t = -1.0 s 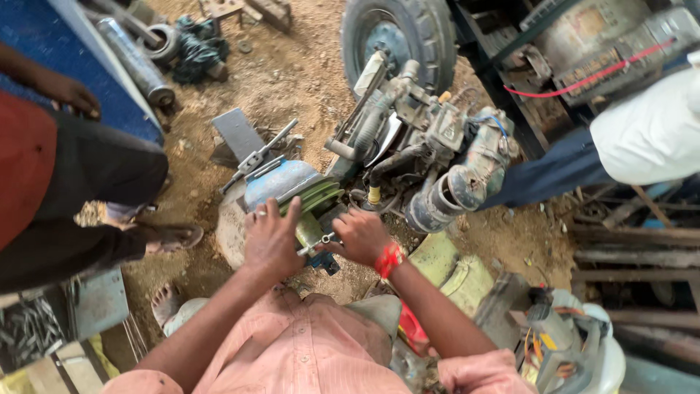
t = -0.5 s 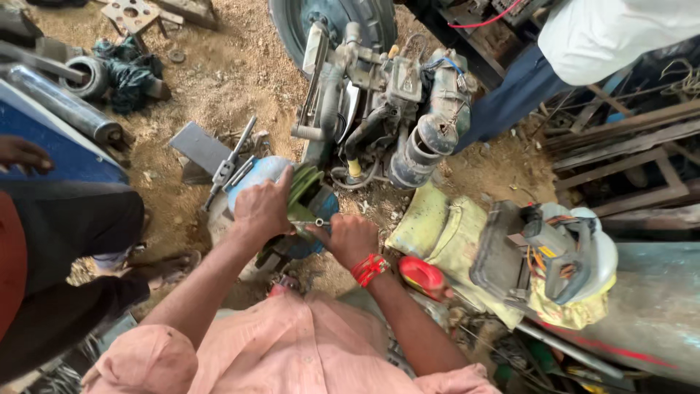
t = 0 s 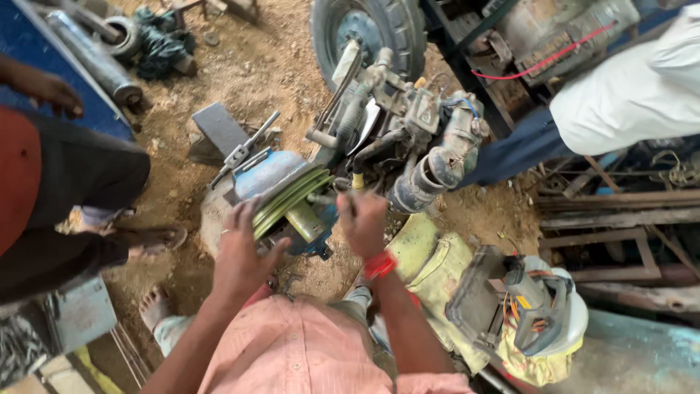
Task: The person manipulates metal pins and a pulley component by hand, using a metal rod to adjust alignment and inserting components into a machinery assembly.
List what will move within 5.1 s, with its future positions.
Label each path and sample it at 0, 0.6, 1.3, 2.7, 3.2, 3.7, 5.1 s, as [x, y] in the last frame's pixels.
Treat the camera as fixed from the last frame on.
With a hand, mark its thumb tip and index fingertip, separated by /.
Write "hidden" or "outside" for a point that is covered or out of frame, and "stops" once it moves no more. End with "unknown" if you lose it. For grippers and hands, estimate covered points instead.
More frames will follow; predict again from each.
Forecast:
small metal ring spanner: hidden hidden [312, 245] [317, 229] [309, 233] [306, 225] [317, 246]
green grooved pulley: [293, 204] [289, 200] [289, 199] [294, 187] [301, 193] [302, 193] [289, 200]
left hand: [288, 244]/[253, 196] [257, 262]/[233, 241] [310, 258]/[292, 240] [318, 249]/[277, 182] [308, 248]/[272, 177] [290, 236]/[272, 192] [323, 258]/[272, 218]
right hand: [339, 198]/[343, 209] [315, 232]/[322, 223] [317, 232]/[320, 223] [320, 231]/[322, 209] [313, 237]/[328, 216] [307, 228]/[330, 229] [316, 231]/[313, 223]

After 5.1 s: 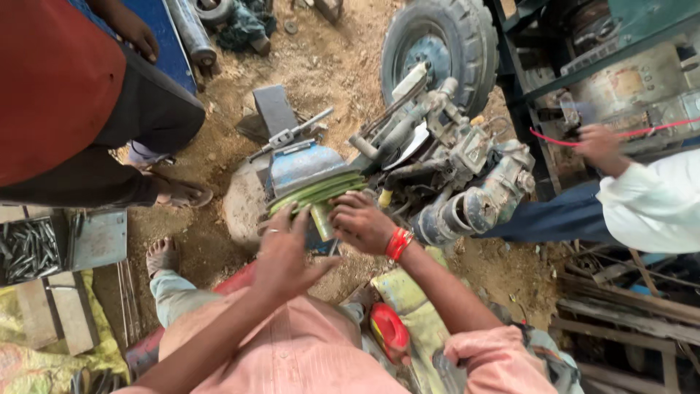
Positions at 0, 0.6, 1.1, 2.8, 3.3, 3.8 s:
green grooved pulley: [317, 196] [314, 193] [313, 191] hidden hidden [199, 182]
left hand: [335, 261]/[299, 206] [347, 254]/[311, 203] [330, 243]/[307, 198] unknown
right hand: [336, 233]/[335, 224] [335, 233]/[338, 226] [328, 224]/[338, 222] [301, 302]/[298, 310] [296, 307]/[294, 316] [313, 288]/[307, 287]

